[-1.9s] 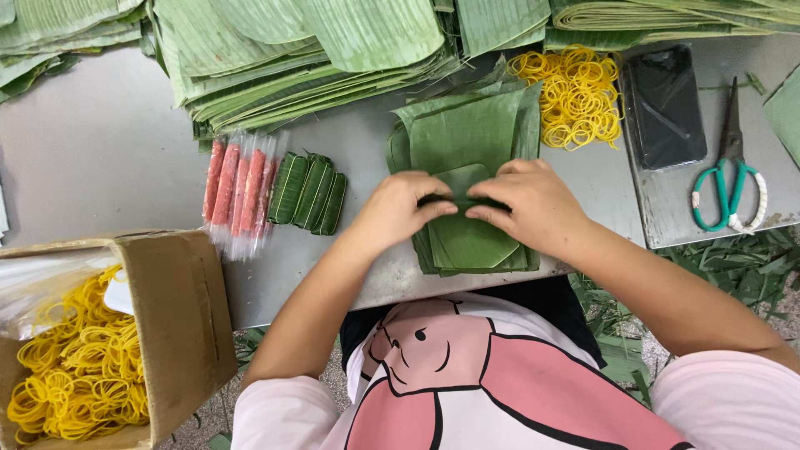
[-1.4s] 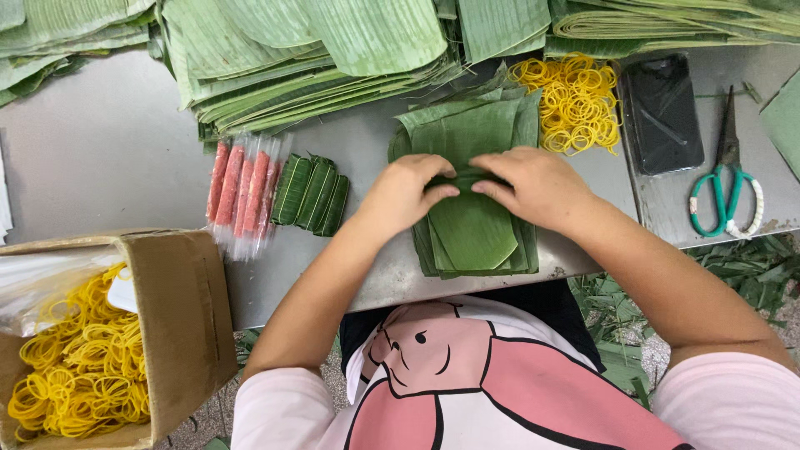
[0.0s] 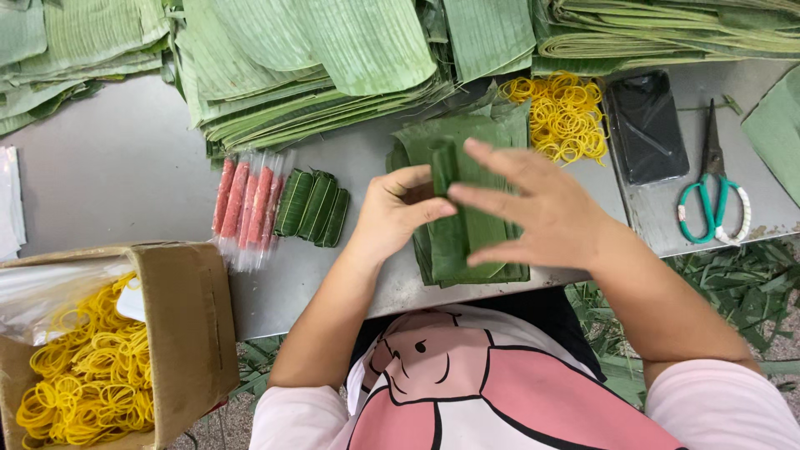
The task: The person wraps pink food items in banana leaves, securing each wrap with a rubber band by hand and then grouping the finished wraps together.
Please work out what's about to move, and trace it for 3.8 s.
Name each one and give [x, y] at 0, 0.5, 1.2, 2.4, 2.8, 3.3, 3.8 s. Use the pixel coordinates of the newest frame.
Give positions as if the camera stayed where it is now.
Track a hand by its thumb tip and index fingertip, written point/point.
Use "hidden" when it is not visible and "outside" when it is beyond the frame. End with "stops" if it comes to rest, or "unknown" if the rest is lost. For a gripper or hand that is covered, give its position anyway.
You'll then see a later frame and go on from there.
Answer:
banana leaf wrap: [448, 200] [478, 216] [486, 245] [511, 257] [490, 230] [488, 212] [457, 185]
yellow rubber band: hidden hidden hidden hidden hidden [512, 186] [468, 206]
left hand: [448, 208]/[450, 171] [471, 270]/[461, 159] [460, 250]/[506, 222] [509, 307]/[496, 199] [503, 281]/[471, 183] [492, 270]/[475, 167] [482, 229]/[427, 143]
right hand: [475, 258]/[458, 189] [491, 265]/[482, 199] [481, 244]/[474, 226] [514, 205]/[501, 207] [563, 133]/[570, 122] [529, 183]/[525, 171] [497, 256]/[494, 254]

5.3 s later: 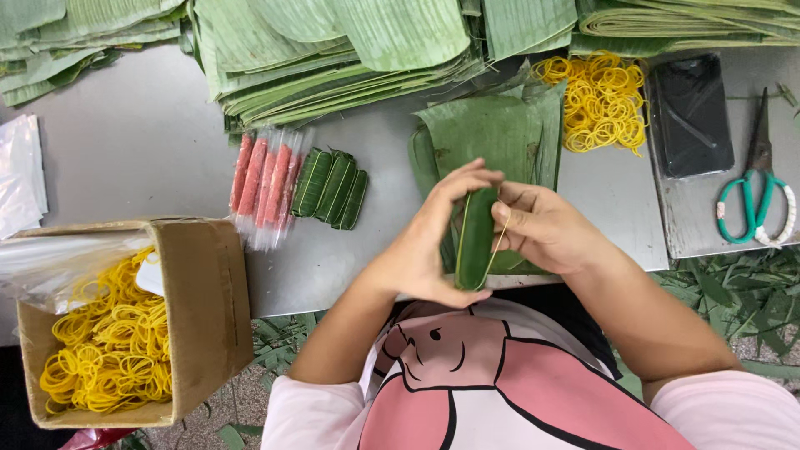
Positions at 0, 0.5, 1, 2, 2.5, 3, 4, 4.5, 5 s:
banana leaf wrap: [475, 238] [321, 193] stops
wide banana leaf piece: [402, 30] [402, 30] [377, 77] [219, 126] [151, 253] [432, 249] [474, 173] stops
narrow banana leaf strip: hidden hidden hidden [424, 52] [405, 39] [423, 36] stops
pink food stick in plastic: hidden hidden hidden hidden hidden hidden [256, 154] [358, 188] [477, 218]
left hand: [487, 293]/[481, 187] [333, 245]/[323, 177] [328, 166]/[307, 121] [199, 143]/[217, 125] [95, 247]/[76, 217] [402, 195]/[439, 192] [252, 157]/[243, 155] [368, 207]/[358, 187] [448, 217]/[440, 226]
right hand: [501, 205]/[473, 200] [478, 44]/[498, 36] [462, 116]/[441, 78] [466, 58]/[454, 72] [436, 46]/[446, 9] [475, 227]/[442, 214] [488, 229]/[462, 214] [478, 227]/[463, 187] [508, 216]/[522, 229]

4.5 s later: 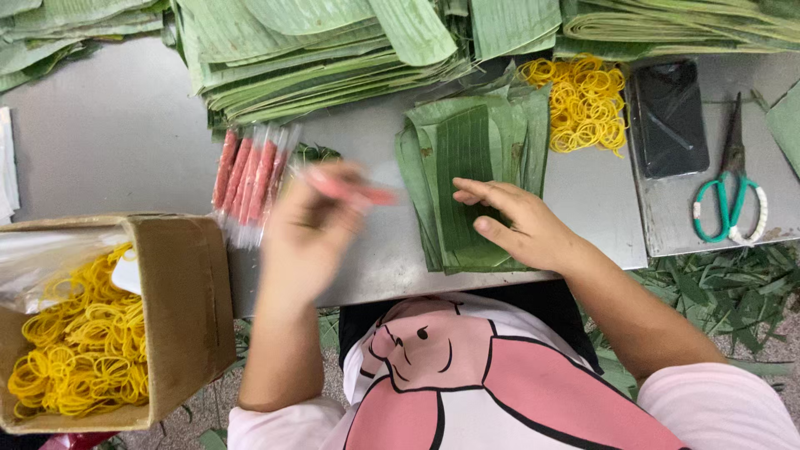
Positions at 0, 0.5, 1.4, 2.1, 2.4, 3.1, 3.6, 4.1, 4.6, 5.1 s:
banana leaf wrap: hidden hidden [470, 211] [468, 175] [466, 195] [474, 217] [473, 216] [470, 196] [468, 179] [467, 169]
wide banana leaf piece: [466, 181] [466, 176] [463, 164] [468, 143] [468, 165] [470, 186] [468, 188] hidden hidden hidden
pink food stick in plastic: [352, 190] [472, 219] hidden hidden hidden hidden hidden hidden hidden hidden
left hand: [363, 209]/[353, 188] [443, 219]/[435, 227] [458, 228]/[459, 207] [466, 185]/[462, 172] [479, 279]/[483, 255] [476, 265]/[469, 222] [467, 240]/[468, 218] [469, 192]/[455, 179] [465, 191]/[460, 174] [463, 183]/[459, 163]
right hand: [474, 229]/[458, 189] [502, 217]/[516, 231] [483, 224]/[480, 204] [484, 188]/[477, 170] [485, 202]/[480, 183] [513, 253]/[478, 206] [495, 242]/[479, 209] [487, 219]/[483, 178] [479, 192]/[476, 175] [477, 184]/[477, 164]

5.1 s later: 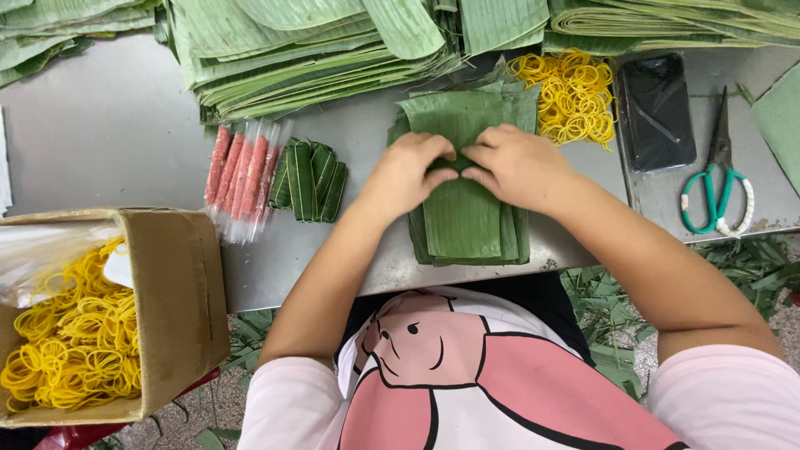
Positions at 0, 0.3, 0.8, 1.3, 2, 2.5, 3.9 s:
banana leaf wrap: [458, 161] [454, 147] [451, 111] [467, 139] [489, 191] [485, 229] [491, 227]
left hand: [453, 175]/[450, 155] [452, 147]/[446, 135] [445, 128]/[439, 92] [463, 159]/[466, 123] [476, 255]/[466, 142] [464, 235]/[492, 182] [497, 276]/[480, 179]
right hand: [468, 176]/[468, 156] [466, 167]/[465, 145] [471, 132]/[463, 98] [494, 150]/[489, 95] [499, 241]/[491, 169] [473, 244]/[468, 214] [562, 121]/[572, 108]

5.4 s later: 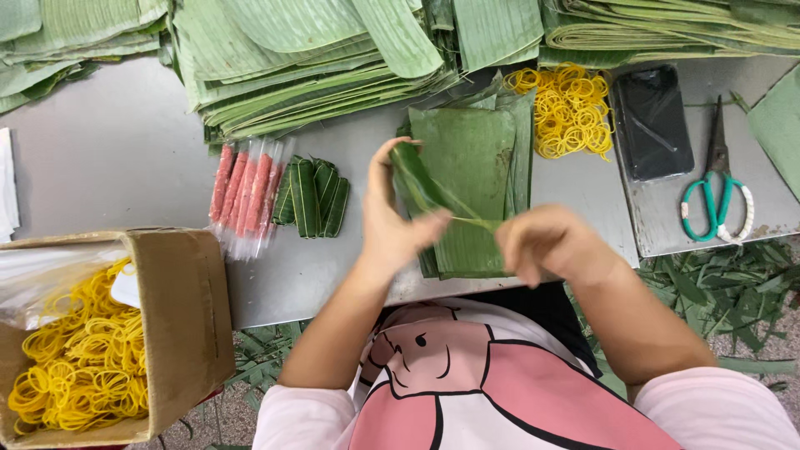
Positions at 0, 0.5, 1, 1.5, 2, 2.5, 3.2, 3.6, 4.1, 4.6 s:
banana leaf wrap: [419, 183] [464, 200] [449, 288] [268, 187] stops
narrow banana leaf strip: [399, 36] [399, 36] [399, 36] [399, 36] [399, 36] [399, 36] [387, 40] [329, 144] [446, 258] [435, 277]
tapered banana leaf piece: [465, 175] [465, 175] [465, 175] [465, 175] [473, 150] [462, 219] [300, 135] [313, 132] [408, 206] hidden
yellow rubber band: [468, 217] [456, 210] [461, 278] [269, 187] stops
left hand: [451, 217]/[404, 145] [482, 247]/[438, 159] [437, 343]/[455, 229] [271, 224]/[249, 174] [441, 216]/[408, 161] [454, 202]/[449, 185] [332, 159]/[337, 142] [348, 139]/[296, 104] [403, 173]/[446, 181] [477, 266]/[472, 241]
right hand: [539, 262]/[501, 265] [482, 237]/[460, 206] [497, 247]/[486, 252] [499, 213]/[513, 154] [506, 209]/[555, 135] [553, 255]/[534, 240] [423, 97]/[417, 62] [458, 237]/[466, 226] [474, 250]/[440, 227] [459, 220]/[482, 213]

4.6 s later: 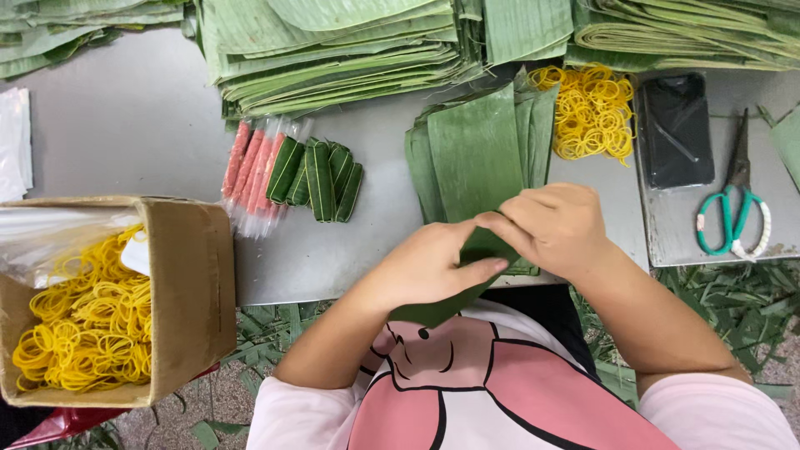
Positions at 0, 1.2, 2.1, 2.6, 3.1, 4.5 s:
narrow banana leaf strip: [456, 278] [486, 180] [485, 174] [482, 168] [486, 159] [475, 208]
tapered banana leaf piece: hidden [460, 154] [467, 143] [464, 137] [469, 130] [461, 180]
pink food stick in plastic: [236, 159] [432, 217] [485, 219] hidden hidden hidden
left hand: [494, 270]/[490, 244] [417, 219]/[416, 202] [476, 253]/[469, 223] [476, 229]/[480, 207] [476, 211]/[472, 194] [451, 279]/[462, 251]
right hand: [478, 222]/[502, 217] [495, 237]/[482, 190] [504, 243]/[502, 216] [499, 230]/[498, 209] [499, 214]/[492, 189] [491, 235]/[484, 211]

